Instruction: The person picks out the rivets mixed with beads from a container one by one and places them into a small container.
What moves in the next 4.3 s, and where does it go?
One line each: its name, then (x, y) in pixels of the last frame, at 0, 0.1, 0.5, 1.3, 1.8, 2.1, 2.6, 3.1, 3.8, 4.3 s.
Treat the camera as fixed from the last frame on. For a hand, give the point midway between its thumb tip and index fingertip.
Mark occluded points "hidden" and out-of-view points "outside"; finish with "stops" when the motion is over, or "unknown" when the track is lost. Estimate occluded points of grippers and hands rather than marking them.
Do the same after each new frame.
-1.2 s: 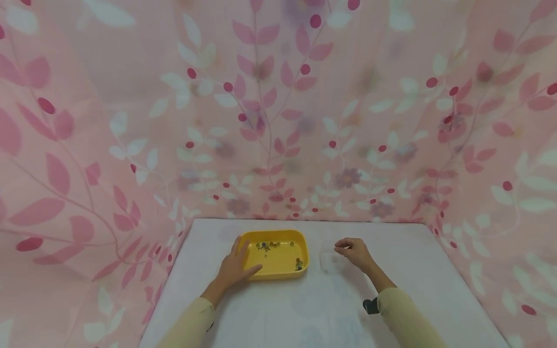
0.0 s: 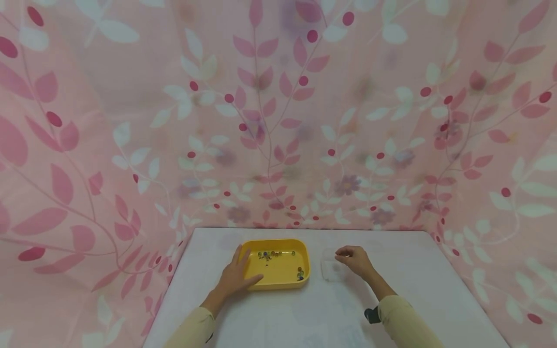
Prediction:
right hand: (336, 257) (336, 257) (336, 257) (334, 251) (327, 239) (316, 239) (304, 239) (297, 240) (285, 247) (277, 257)

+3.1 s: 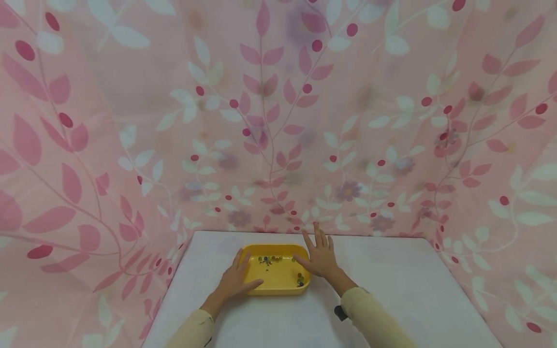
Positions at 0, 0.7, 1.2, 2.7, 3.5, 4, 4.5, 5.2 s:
right hand: (297, 244) (286, 251) (278, 261) (268, 268) (268, 273) (268, 267) (267, 272) (267, 275)

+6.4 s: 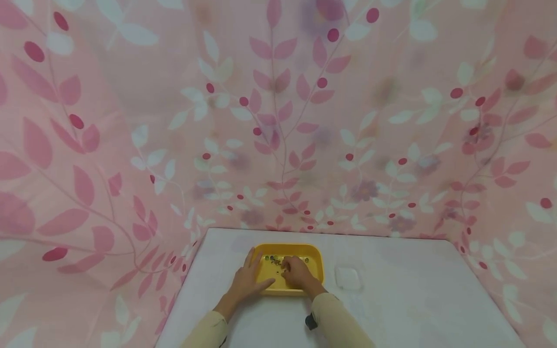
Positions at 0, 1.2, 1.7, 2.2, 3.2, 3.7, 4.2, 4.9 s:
small metal rivet: hidden hidden hidden (284, 262) (287, 258) (295, 256) (304, 257) (319, 255)
right hand: (280, 274) (281, 274) (282, 272) (282, 267) (286, 261) (292, 260) (301, 261) (316, 259)

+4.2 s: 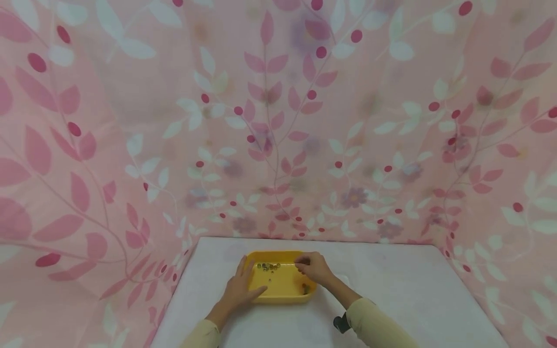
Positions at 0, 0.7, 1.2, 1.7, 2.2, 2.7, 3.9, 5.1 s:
small metal rivet: (296, 263) (310, 260) (320, 259) (332, 258) (340, 261) (345, 265) (345, 271) (343, 271)
right hand: (293, 267) (308, 264) (319, 262) (330, 260) (339, 263) (345, 267) (345, 273) (345, 273)

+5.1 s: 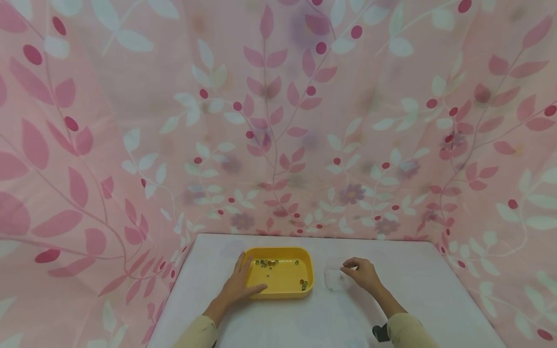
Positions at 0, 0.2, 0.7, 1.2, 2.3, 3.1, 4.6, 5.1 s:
right hand: (342, 270) (344, 264) (350, 254) (353, 260) (330, 256) (307, 260) (289, 264) (284, 265)

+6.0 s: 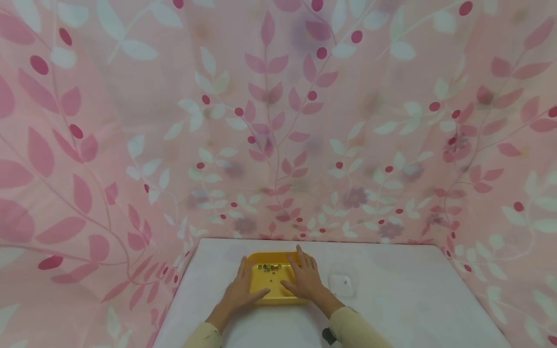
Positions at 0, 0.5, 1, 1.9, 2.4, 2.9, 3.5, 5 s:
right hand: (283, 269) (280, 268) (275, 269) (272, 268) (272, 270) (272, 274) (271, 276) (274, 283)

